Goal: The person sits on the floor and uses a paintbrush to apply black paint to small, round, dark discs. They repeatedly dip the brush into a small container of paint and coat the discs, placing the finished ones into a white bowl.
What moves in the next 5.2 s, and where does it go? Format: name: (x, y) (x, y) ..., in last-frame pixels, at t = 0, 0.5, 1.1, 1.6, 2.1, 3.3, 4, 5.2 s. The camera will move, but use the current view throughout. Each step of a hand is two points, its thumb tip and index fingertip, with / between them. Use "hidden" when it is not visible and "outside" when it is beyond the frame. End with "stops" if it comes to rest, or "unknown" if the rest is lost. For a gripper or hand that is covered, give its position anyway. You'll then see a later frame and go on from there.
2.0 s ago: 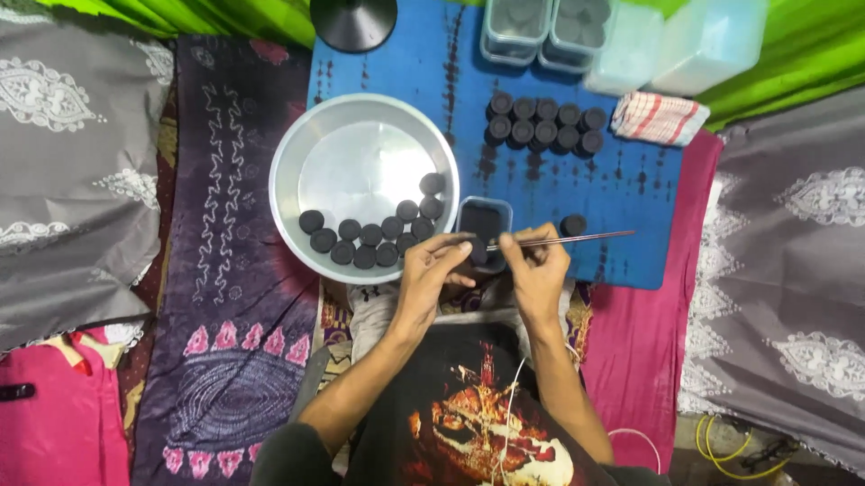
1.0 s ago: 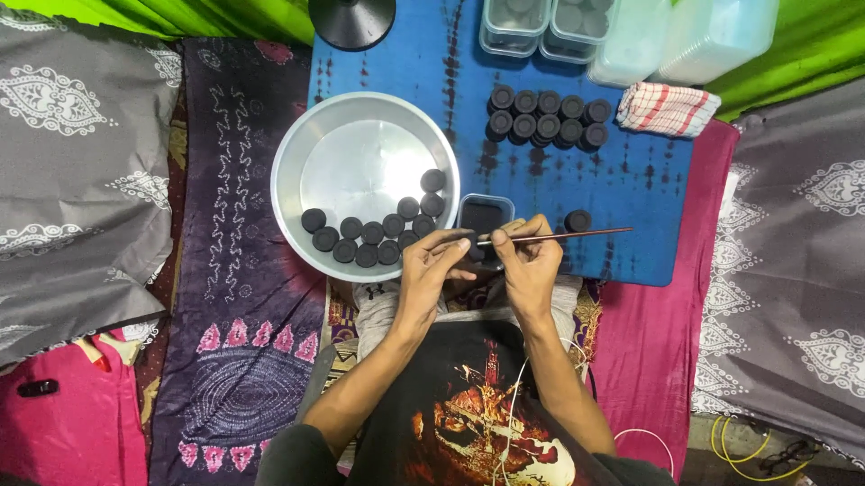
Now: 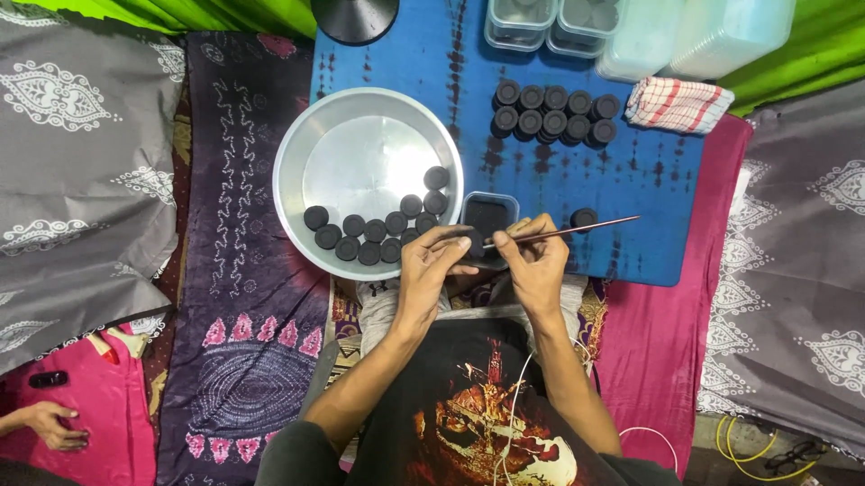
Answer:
right hand: (495, 234)/(515, 242) (500, 229)/(518, 238) (498, 225)/(517, 234) (502, 218)/(516, 226) (504, 214)/(520, 224) (489, 232)/(511, 241) (489, 234)/(508, 240) (499, 223)/(513, 231)

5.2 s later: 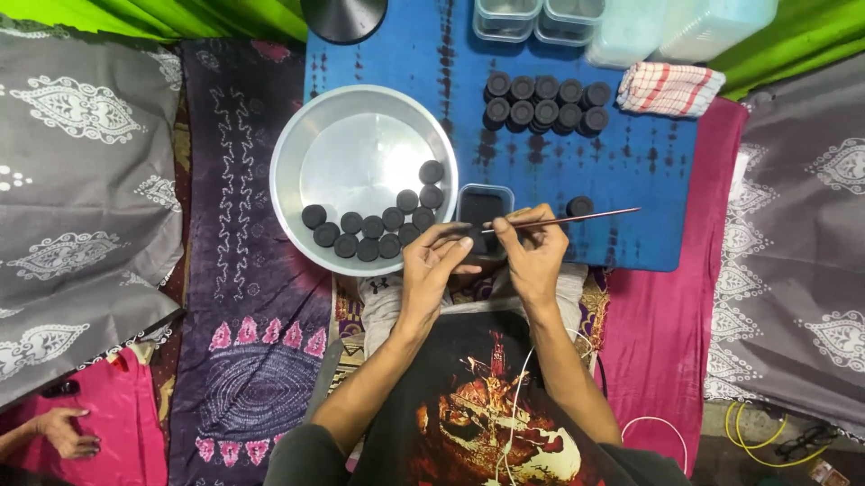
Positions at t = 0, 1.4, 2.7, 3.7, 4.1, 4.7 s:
red-brown paintbrush: (561, 220) (561, 227) (570, 235) (579, 226) (576, 219) (574, 220)
left hand: (470, 241)/(468, 224) (467, 239)/(467, 225) (491, 259)/(480, 235) (478, 250)/(480, 239) (483, 250)/(483, 240) (487, 253)/(481, 247)
right hand: (495, 219)/(510, 226) (495, 232)/(512, 240) (495, 239)/(494, 231) (498, 234)/(510, 234) stops

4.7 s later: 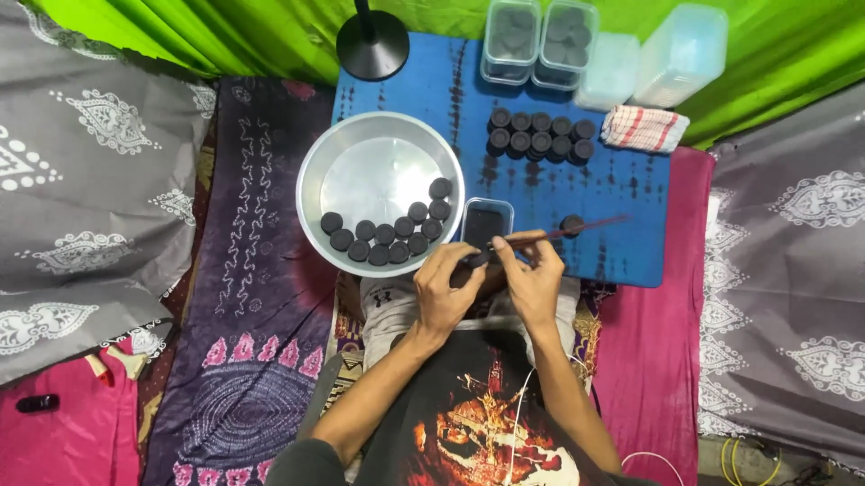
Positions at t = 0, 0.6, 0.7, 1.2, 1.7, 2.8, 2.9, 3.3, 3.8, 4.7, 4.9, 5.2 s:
red-brown paintbrush: (558, 232) (558, 243) (555, 235) (553, 233) (554, 237) (562, 241) (567, 251) (559, 239) (559, 239) (565, 250) (554, 243) (564, 253)

